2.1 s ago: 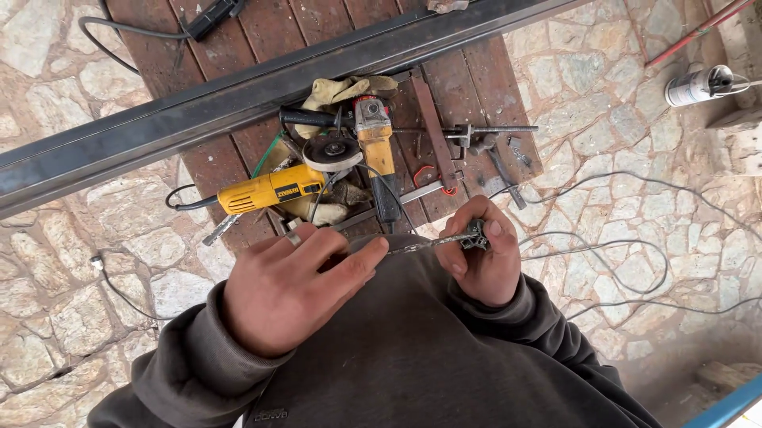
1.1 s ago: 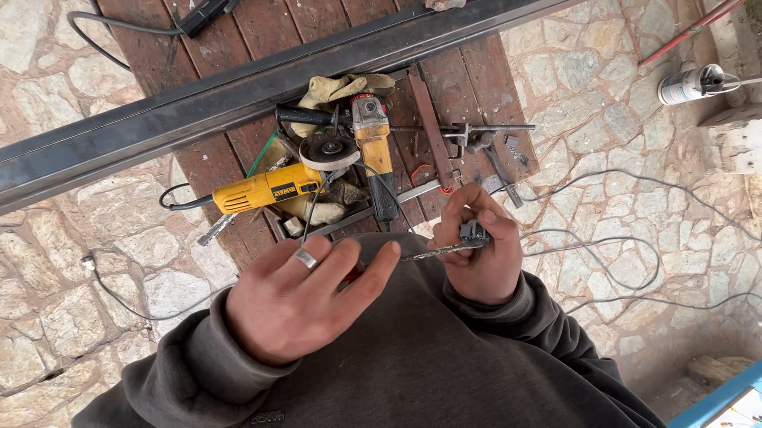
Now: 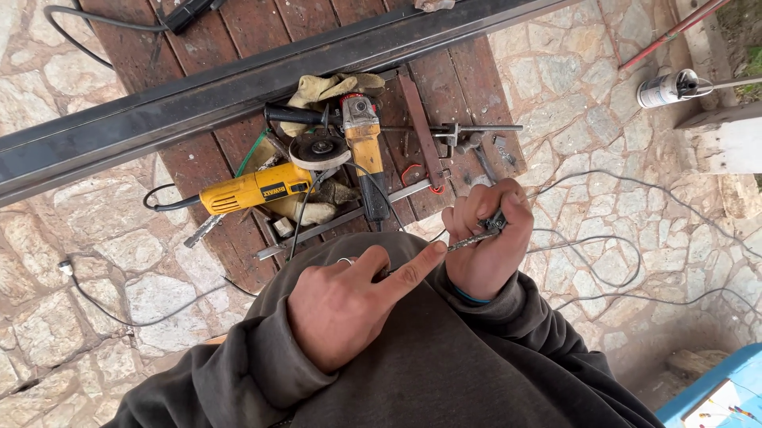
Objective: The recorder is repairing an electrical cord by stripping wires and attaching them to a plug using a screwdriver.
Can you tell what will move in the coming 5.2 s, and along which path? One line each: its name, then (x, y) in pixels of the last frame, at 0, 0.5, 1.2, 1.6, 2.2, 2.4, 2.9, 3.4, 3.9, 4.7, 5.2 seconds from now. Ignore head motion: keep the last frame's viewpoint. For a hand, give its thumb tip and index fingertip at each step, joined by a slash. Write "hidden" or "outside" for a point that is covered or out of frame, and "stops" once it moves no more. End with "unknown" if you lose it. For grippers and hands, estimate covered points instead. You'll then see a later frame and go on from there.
red-handled screwdriver: (438, 251) (422, 243) (430, 248) (430, 249) (428, 254) (428, 255) (431, 260) (434, 268) stops
small dark electrical plug insert: (493, 222) (486, 222) (495, 228) (494, 231) (494, 233) (492, 234) (493, 238) (497, 247) (504, 242) stops
left hand: (387, 289)/(439, 244) (375, 273)/(413, 231) (371, 284)/(424, 238) (372, 285)/(426, 240) (372, 289)/(425, 245) (372, 290)/(424, 245) (379, 296)/(427, 249) (383, 298)/(429, 259) (390, 301)/(436, 257) (388, 302)/(433, 256) (398, 302)/(434, 260)
right hand: (512, 195)/(490, 215) (504, 201)/(486, 206) (502, 196)/(499, 193) (502, 200)/(500, 198) (502, 203)/(500, 203) (504, 205)/(499, 205) (504, 208)/(501, 210) (510, 217)/(505, 227) stops

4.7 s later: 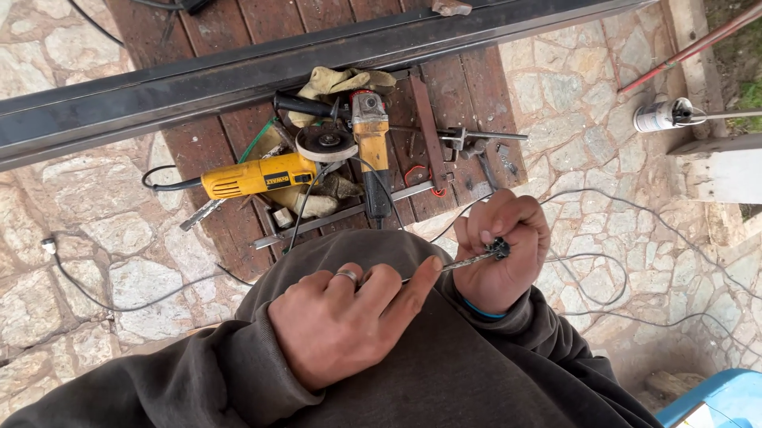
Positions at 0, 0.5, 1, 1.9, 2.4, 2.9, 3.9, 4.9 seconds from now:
red-handled screwdriver: (441, 270) (436, 272) (438, 271) (400, 243) (292, 235) (231, 231) stops
green-handled screwdriver: hidden hidden hidden hidden (290, 252) (302, 245) (324, 385) (165, 415)
small dark electrical plug insert: (498, 248) (502, 248) (503, 248) (484, 217) (427, 234) (425, 285) (383, 278) (321, 306)
left hand: (387, 301)/(434, 257) (396, 302)/(434, 260) (390, 303)/(433, 259) (363, 277)/(385, 232) (247, 255)/(241, 244) (279, 268)/(284, 255) (281, 424)/(255, 415) outside
right hand: (508, 218)/(503, 229) (509, 219)/(505, 230) (508, 218)/(504, 228) (510, 192)/(475, 192) (425, 234)/(420, 222) (434, 272)/(418, 278) (383, 272)/(375, 279) (321, 306)/(314, 302)

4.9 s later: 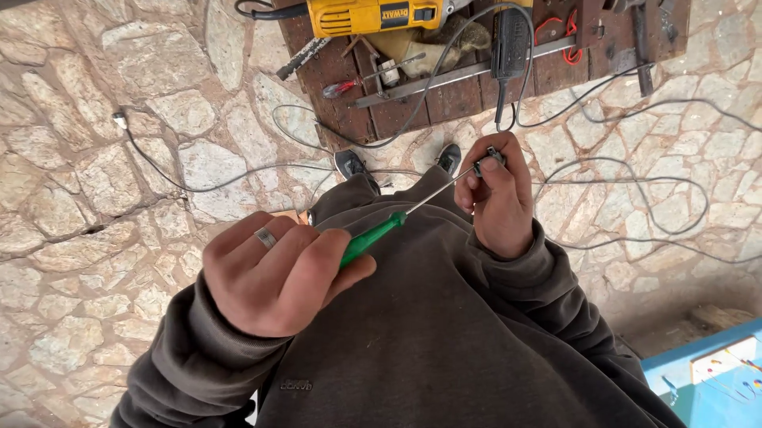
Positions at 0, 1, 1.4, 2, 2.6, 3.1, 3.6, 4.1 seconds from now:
green-handled screwdriver: (395, 221) (397, 224) (394, 254) (374, 260) (383, 275) (396, 288) stops
small dark electrical plug insert: (489, 162) (530, 197) (555, 245) (551, 252) (562, 264) (565, 273) (560, 276) (561, 267)
left hand: (369, 254)/(339, 236) (369, 237)/(354, 247) (362, 251)/(369, 236) (333, 253)/(356, 239) (344, 269)/(361, 262) (359, 279)/(375, 274) stops
right hand: (490, 161)/(480, 157) (541, 189)/(527, 178) (546, 269)/(552, 224) (535, 268)/(562, 238) (543, 274)/(564, 248) (546, 280)/(566, 259) (539, 281)/(558, 259) (542, 276)/(558, 252)

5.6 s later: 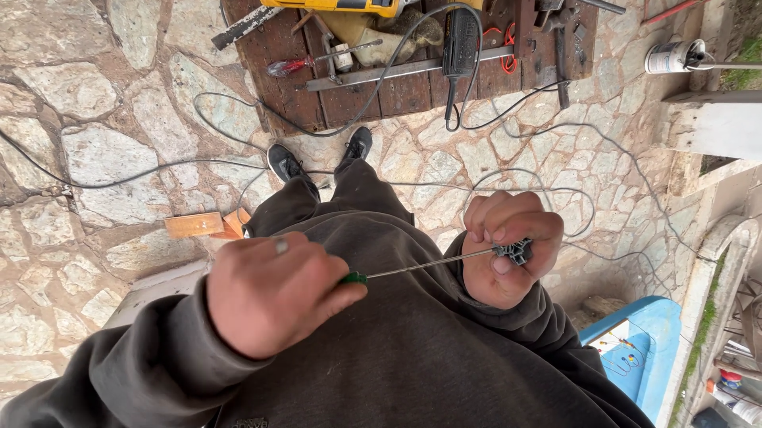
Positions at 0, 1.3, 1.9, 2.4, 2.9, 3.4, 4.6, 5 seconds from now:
green-handled screwdriver: (369, 277) (372, 249) (374, 281) (367, 241) (390, 266) (399, 287) (377, 292) (380, 258)
small dark electrical plug insert: (514, 251) (487, 240) (473, 257) (462, 243) (481, 272) (482, 269) (469, 308) (477, 273)
left hand: (353, 290)/(328, 276) (361, 252)/(346, 249) (381, 278)/(363, 301) (400, 245)/(388, 239) (429, 267)/(425, 265) (422, 276)/(426, 285) (395, 287)/(375, 304) (408, 272)/(381, 261)
right hand: (499, 260)/(512, 236) (476, 241)/(482, 223) (463, 260)/(466, 246) (445, 241)/(454, 228) (466, 264)/(475, 250) (457, 269)/(466, 258) (443, 296)/(460, 281) (447, 283)/(467, 265)

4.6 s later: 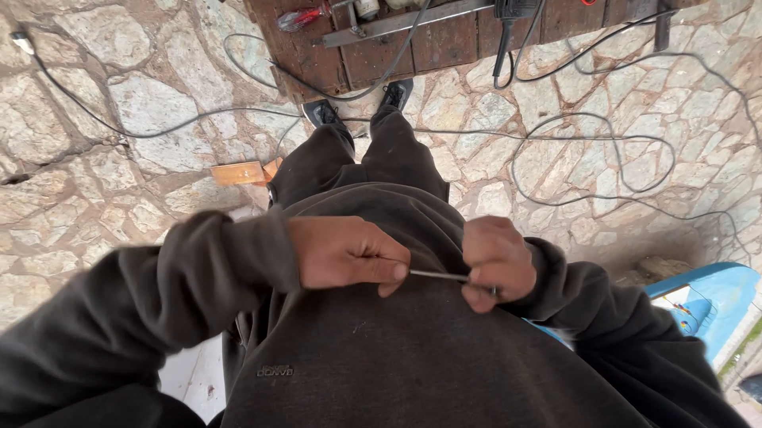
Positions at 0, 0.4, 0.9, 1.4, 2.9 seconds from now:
green-handled screwdriver: (387, 267) (387, 234) (380, 237) (385, 260) (363, 104)
small dark electrical plug insert: (492, 288) (503, 252) (501, 255) (487, 274) (449, 100)
left hand: (407, 264)/(387, 278) (417, 252)/(390, 237) (390, 242)/(397, 235) (407, 268)/(394, 271) (340, 136)/(377, 80)
right hand: (463, 272)/(482, 258) (468, 260)/(492, 243) (479, 259)/(504, 237) (452, 288)/(478, 269) (413, 111)/(428, 87)

